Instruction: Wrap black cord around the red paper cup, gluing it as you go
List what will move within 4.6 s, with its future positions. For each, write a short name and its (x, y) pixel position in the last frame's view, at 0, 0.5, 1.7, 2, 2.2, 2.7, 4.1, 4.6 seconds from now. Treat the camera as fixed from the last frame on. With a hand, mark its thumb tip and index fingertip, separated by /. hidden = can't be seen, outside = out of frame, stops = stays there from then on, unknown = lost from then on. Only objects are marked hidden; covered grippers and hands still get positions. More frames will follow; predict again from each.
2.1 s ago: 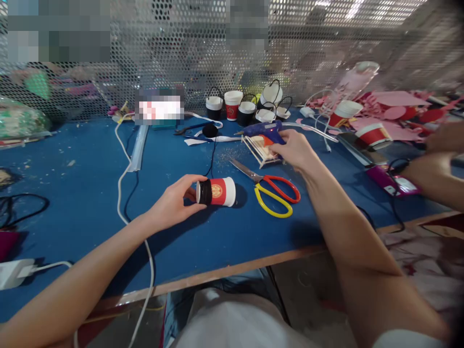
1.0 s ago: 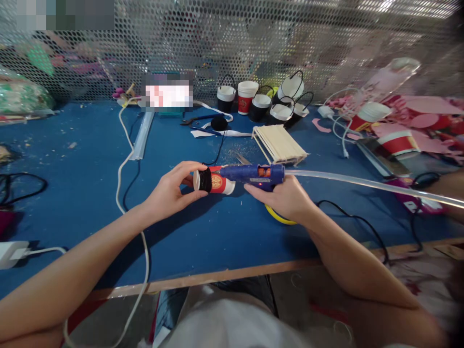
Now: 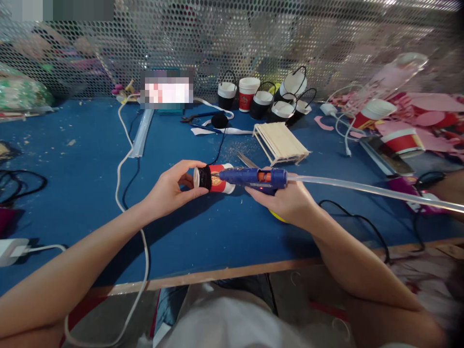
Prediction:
left hand: (206, 191)/(206, 168) (205, 190)/(203, 166) (207, 195)/(213, 177) (206, 194)/(211, 174) (206, 195)/(210, 172) (207, 196)/(208, 169) (206, 189)/(203, 168) (206, 190)/(204, 167)
right hand: (250, 189)/(250, 189) (250, 192)/(249, 191) (251, 184)/(258, 189) (252, 185)/(259, 189) (252, 185)/(260, 190) (252, 187)/(255, 188) (252, 191)/(252, 191) (252, 191)/(253, 191)

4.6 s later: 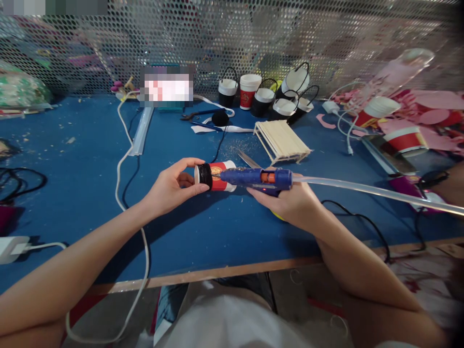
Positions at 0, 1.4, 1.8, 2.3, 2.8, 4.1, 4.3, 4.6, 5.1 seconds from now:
red and white paper cup with black cord wrapping: (215, 176) (221, 184) (220, 182) (222, 184) (221, 183) (217, 175) (218, 176) (220, 179) (223, 184)
blue hot glue gun: (258, 178) (261, 171) (269, 167) (264, 168) (267, 168) (283, 153) (305, 128) (292, 126) (285, 136)
left hand: (206, 188)/(204, 165) (209, 197)/(214, 176) (207, 195)/(211, 174) (208, 196)/(215, 177) (208, 199)/(212, 173) (208, 189)/(205, 164) (208, 191)/(207, 166) (210, 194)/(208, 169) (211, 200)/(214, 172)
right hand: (253, 189)/(253, 189) (253, 183)/(253, 186) (254, 182)/(258, 183) (252, 183)/(262, 186) (255, 184)/(258, 185) (267, 174)/(276, 178) (292, 146)/(295, 152) (292, 135)/(302, 141) (288, 135)/(290, 139)

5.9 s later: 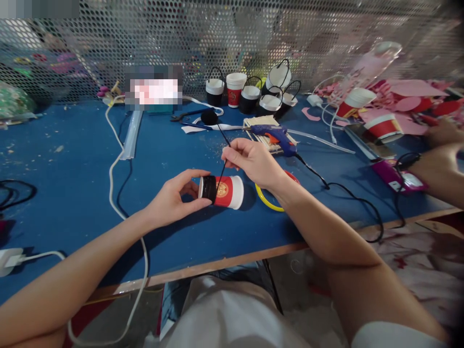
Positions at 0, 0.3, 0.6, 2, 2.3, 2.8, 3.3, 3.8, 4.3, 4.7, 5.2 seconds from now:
black cord: (227, 153) (226, 154) (226, 155) (218, 157) (217, 157) (217, 155) (216, 155) (216, 156) (215, 155) (209, 153) (211, 145)
left hand: (209, 203)/(209, 175) (210, 206)/(211, 181) (212, 207)/(213, 183) (210, 210)/(221, 192) (208, 206)/(221, 194) (214, 213)/(212, 177) (212, 207)/(213, 180) (211, 209)/(216, 180) (213, 209)/(218, 184) (214, 212)/(220, 184) (208, 202)/(213, 177)
right hand: (222, 150)/(226, 160) (221, 149)/(228, 159) (220, 150)/(227, 161) (211, 171)/(223, 178) (213, 170)/(223, 176) (214, 170)/(222, 175) (214, 170)/(222, 176) (214, 170)/(221, 176) (212, 169)/(219, 175) (204, 167)/(213, 173) (276, 141)/(282, 143)

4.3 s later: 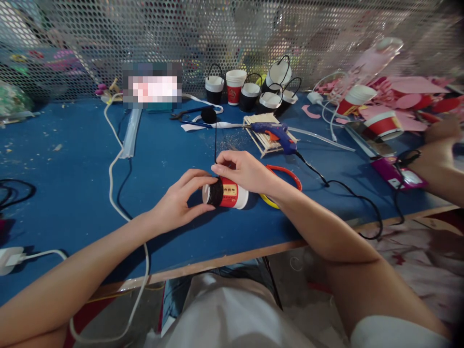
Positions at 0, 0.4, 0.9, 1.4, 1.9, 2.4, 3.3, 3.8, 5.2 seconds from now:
red and white paper cup with black cord wrapping: (225, 193) (227, 196) (221, 186) (218, 183) (217, 180) (212, 172) (207, 172) (207, 172) (212, 175)
blue hot glue gun: (275, 131) (275, 131) (275, 132) (273, 131) (274, 118) (260, 140) (250, 170) (249, 173) (254, 167)
black cord: (215, 153) (209, 151) (211, 142) stops
left hand: (214, 207)/(218, 182) (214, 210)/(221, 182) (209, 200)/(213, 175) (206, 192)/(210, 172) (205, 191)/(209, 170) (200, 186)/(203, 164) (200, 182)/(201, 162) (199, 180)/(199, 162) (203, 189)/(206, 169)
right hand: (213, 167)/(220, 173) (205, 165)/(213, 171) (277, 139)/(283, 141) (277, 143)/(282, 133) (275, 141)/(279, 137) (253, 159)/(250, 161) (250, 181)/(243, 181) (246, 180)/(243, 181) (250, 177)/(245, 181)

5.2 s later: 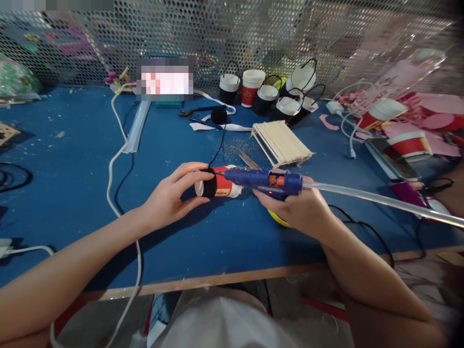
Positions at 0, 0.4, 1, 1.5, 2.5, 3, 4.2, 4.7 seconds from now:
red and white paper cup with black cord wrapping: (218, 184) (220, 185) (217, 181) (215, 179) (213, 178) (216, 182) (213, 174) (210, 171)
blue hot glue gun: (266, 180) (265, 179) (265, 183) (263, 186) (261, 188) (263, 184) (282, 130) (282, 135)
left hand: (207, 198)/(213, 177) (206, 198)/(214, 180) (205, 196)/(211, 173) (205, 190)/(206, 168) (205, 188)/(203, 167) (206, 194)/(208, 171) (203, 185)/(200, 164) (203, 183)/(198, 160)
right hand: (260, 191)/(254, 194) (263, 194)/(256, 191) (259, 193)/(254, 194) (259, 194)/(255, 194) (257, 199)/(255, 198) (262, 197)/(252, 195) (281, 137)/(288, 149) (272, 157)/(286, 135)

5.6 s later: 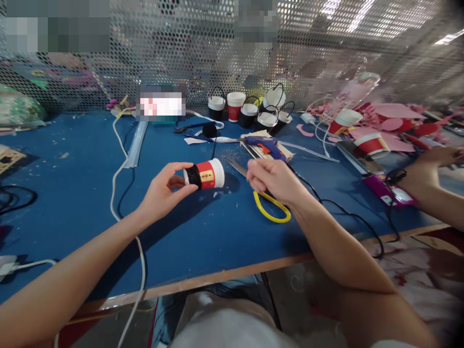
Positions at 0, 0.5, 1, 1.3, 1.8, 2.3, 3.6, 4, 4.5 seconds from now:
red and white paper cup with black cord wrapping: (204, 175) (204, 168) (184, 156) (200, 168) (228, 213) (223, 204) stops
black cord: (214, 149) (214, 149) (214, 149) (214, 149) (214, 149) (233, 164) (220, 168) stops
left hand: (197, 188)/(193, 168) (193, 187)/(188, 162) (175, 163)/(169, 150) (188, 182)/(184, 160) (210, 227)/(219, 203) (210, 215)/(213, 189) (209, 218)/(217, 195) stops
right hand: (244, 169)/(245, 182) (214, 213)/(212, 203) (280, 173)/(287, 184) (278, 150)/(281, 162) (222, 166)/(223, 191) (230, 161)/(235, 171) (214, 175)/(224, 181) (214, 176)/(224, 182) (217, 177)/(225, 183)

